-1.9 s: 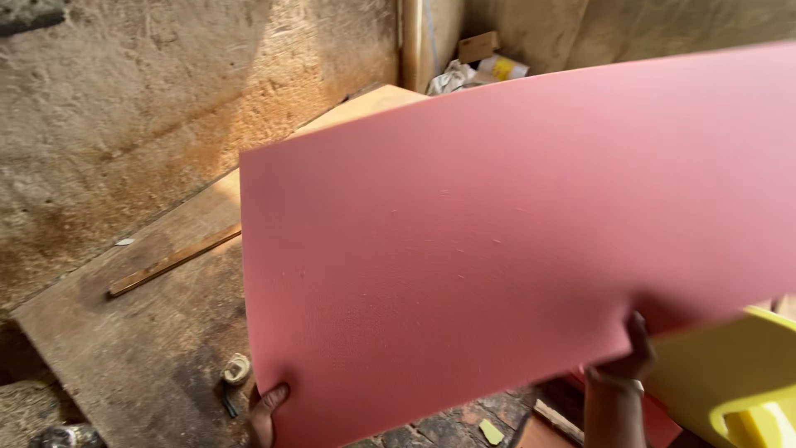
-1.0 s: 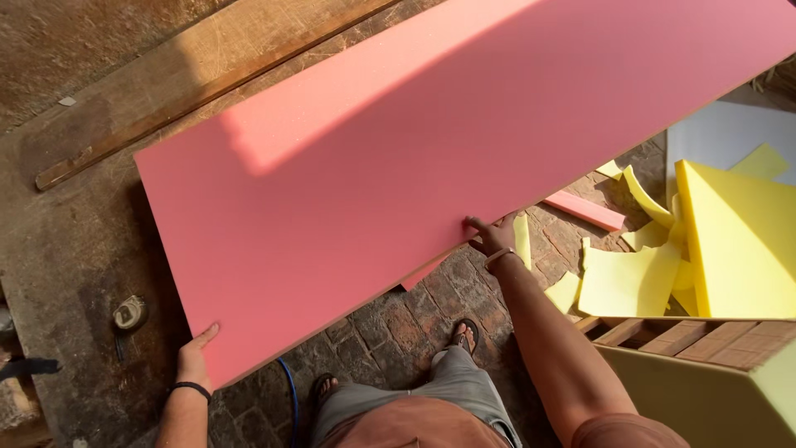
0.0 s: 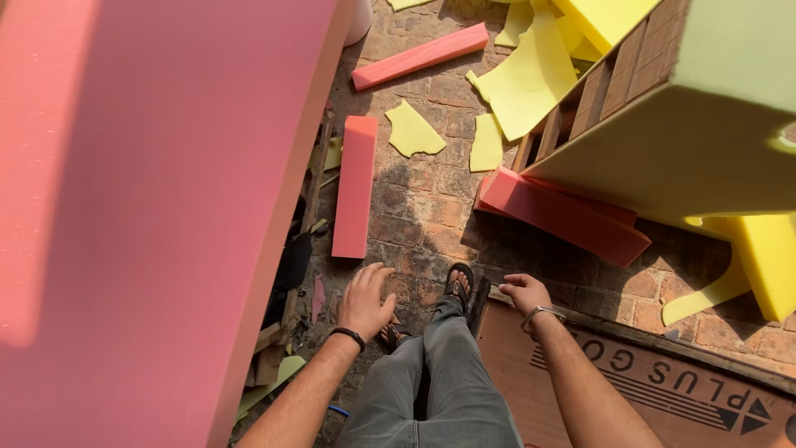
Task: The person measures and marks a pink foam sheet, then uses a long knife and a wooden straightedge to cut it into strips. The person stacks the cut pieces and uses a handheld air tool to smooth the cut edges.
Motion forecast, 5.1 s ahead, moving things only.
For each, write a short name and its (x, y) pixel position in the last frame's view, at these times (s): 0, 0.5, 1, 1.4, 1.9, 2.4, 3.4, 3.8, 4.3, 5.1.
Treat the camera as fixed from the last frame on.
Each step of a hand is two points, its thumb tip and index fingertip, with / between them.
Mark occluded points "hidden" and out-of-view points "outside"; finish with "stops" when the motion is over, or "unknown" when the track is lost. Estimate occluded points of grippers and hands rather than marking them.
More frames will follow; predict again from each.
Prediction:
long pink foam block: (356, 187) (336, 193) (332, 188) (345, 188) (377, 220) (336, 212) (162, 234) stops
long pink foam block: (566, 218) (564, 228) (553, 218) (486, 205) (485, 180) outside (257, 39) outside stops
long pink foam block: (591, 207) (591, 207) (591, 207) (591, 207) (591, 207) (591, 207) (591, 207) (591, 207) (591, 207) (529, 189)
left hand: (389, 295)/(386, 269) (356, 262)/(331, 246) (351, 242)/(310, 230) (359, 245)/(321, 238) (373, 252)/(370, 261) (270, 297)/(283, 247) (264, 139)/(184, 114) (199, 72)/(147, 43) (463, 219)/(450, 212) (486, 195)/(471, 187)
right hand: (499, 280)/(503, 273) (515, 225)/(529, 202) (518, 228)/(533, 198) (481, 223)/(502, 197) (458, 199)/(500, 173) (355, 6)/outside (304, 223)/(290, 186) (472, 243)/(475, 232) (493, 240)/(500, 237) (522, 200)/(505, 202)

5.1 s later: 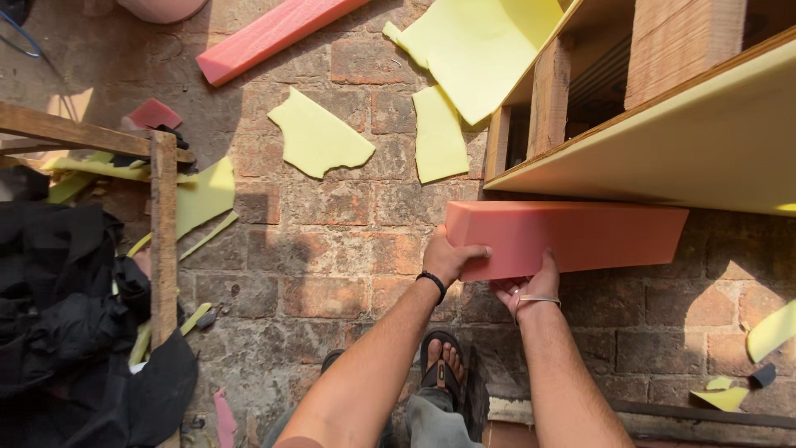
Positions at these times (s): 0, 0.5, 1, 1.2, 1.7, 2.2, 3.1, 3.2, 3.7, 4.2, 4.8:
long pink foam block: (562, 238) outside hidden hidden hidden outside hidden hidden hidden hidden hidden
left hand: (485, 251)/(458, 233) outside unknown
right hand: (546, 246)/(515, 246) (494, 328)/(413, 320) unknown

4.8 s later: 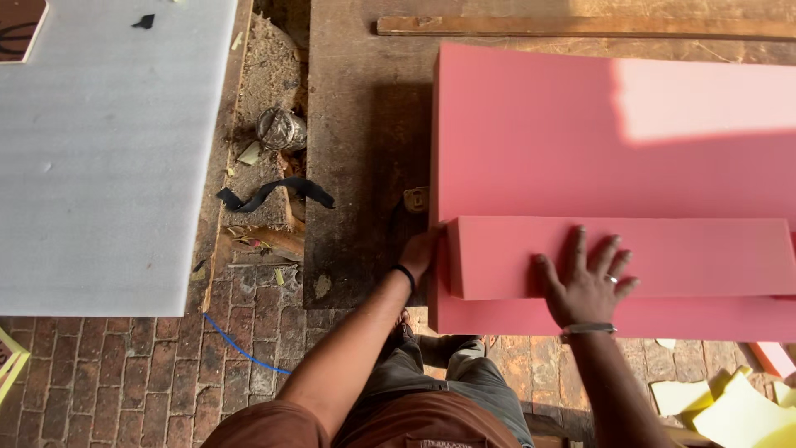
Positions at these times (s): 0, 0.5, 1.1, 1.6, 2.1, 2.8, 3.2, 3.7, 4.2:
large pink foam sheet: (647, 168) (655, 152) stops
long pink foam block: (622, 258) (652, 262) (630, 256) (691, 261) (691, 261) (691, 261) (726, 260) (749, 323) (701, 326)
small tape measure: (417, 199) (417, 199) (417, 199) (411, 177) (396, 171) (396, 161) stops
left hand: (442, 223)/(452, 233) (463, 246)/(444, 224) (405, 215)/(401, 192) (398, 197)/(403, 171) (406, 184)/(398, 165) (400, 175)/(399, 170) (462, 220)/(437, 201) (430, 234)/(413, 210) (432, 244)/(417, 218)
right hand: (542, 260)/(587, 226) (671, 268)/(710, 260) (724, 269)/(792, 287) (606, 318)/(631, 307) (577, 297)/(588, 288) (582, 279)/(585, 275) (768, 240)/outside (731, 268)/(745, 262) (735, 275)/(743, 269)

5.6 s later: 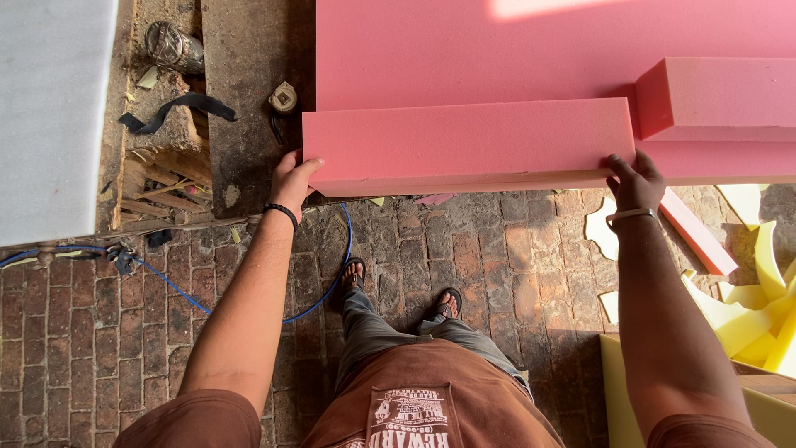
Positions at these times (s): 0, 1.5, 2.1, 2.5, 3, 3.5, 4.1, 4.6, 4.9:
long pink foam block: (469, 146) (455, 137) (462, 131) (473, 145) stops
metal spray gun with blue hose: (174, 49) (165, 17) (160, 20) outside (242, 181) (530, 263) (566, 283) (556, 274) (555, 274)
left hand: (318, 160)/(309, 149) (210, 47)/(153, 25) (190, 49)/(144, 4) outside (296, 197)/(214, 32) (450, 232)/(473, 134) (416, 189)/(423, 106) (420, 175)/(408, 95) (408, 156)/(409, 100)
right hand: (612, 158)/(621, 148) (353, 177)/(364, 146) (341, 176)/(352, 143) (344, 174)/(353, 140) (294, 253)/(374, 213) (472, 297)/(504, 277) (485, 305)/(515, 292) (476, 300)/(503, 282) (475, 301)/(505, 281)

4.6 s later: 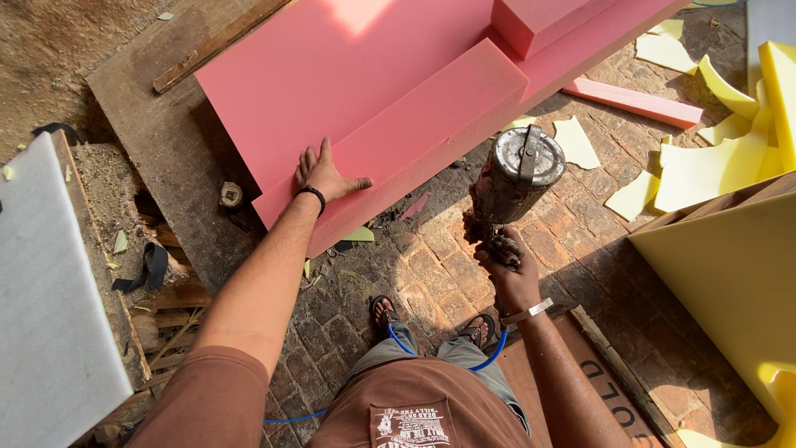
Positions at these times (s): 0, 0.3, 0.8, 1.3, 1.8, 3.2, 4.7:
long pink foam block: (398, 143) (399, 140) (395, 133) (392, 143) (385, 142) (382, 142) (441, 143)
metal spray gun with blue hose: (514, 183) (515, 183) (498, 179) (540, 173) (598, 153) (569, 172) (455, 229)
left hand: (374, 188)/(326, 136) (355, 180)/(331, 139) (357, 193)/(329, 159) (349, 193)/(324, 159) (346, 231)/(321, 157) (338, 220)/(313, 157) (315, 199)/(344, 161)
right hand: (480, 253)/(494, 225) (480, 255)/(495, 224) (470, 250)/(485, 226) (493, 239)/(512, 217) (537, 215)/(556, 194) (518, 232)/(532, 212) (427, 293)/(440, 270)

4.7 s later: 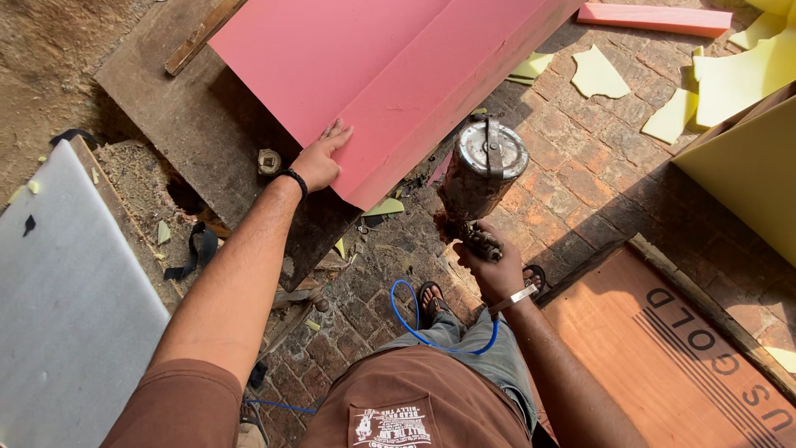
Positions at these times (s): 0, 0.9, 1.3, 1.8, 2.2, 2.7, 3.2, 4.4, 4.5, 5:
long pink foam block: (454, 87) (440, 92) (433, 86) (435, 85) (401, 94) (394, 98) (385, 106) (385, 105) (383, 104) (398, 96)
metal spray gun with blue hose: (480, 177) (504, 178) (517, 172) (513, 159) (529, 142) (534, 113) (602, 60) (598, 48) (563, 68) (463, 135)
left hand: (330, 169)/(354, 125) (325, 168)/(347, 132) (320, 171)/(339, 137) (314, 177)/(329, 143) (301, 188)/(312, 154) (293, 193)/(302, 160) (296, 197)/(302, 163) (291, 201)/(300, 164) (287, 198)/(299, 163) (281, 197)/(281, 148)
right hand: (459, 248)/(469, 224) (460, 251)/(473, 230) (477, 240)/(487, 219) (476, 235)/(490, 211) (491, 221)/(499, 202) (491, 194)/(497, 178) (535, 147)/(546, 127) (535, 145)/(546, 118) (510, 164)/(517, 140) (431, 224)/(438, 204)

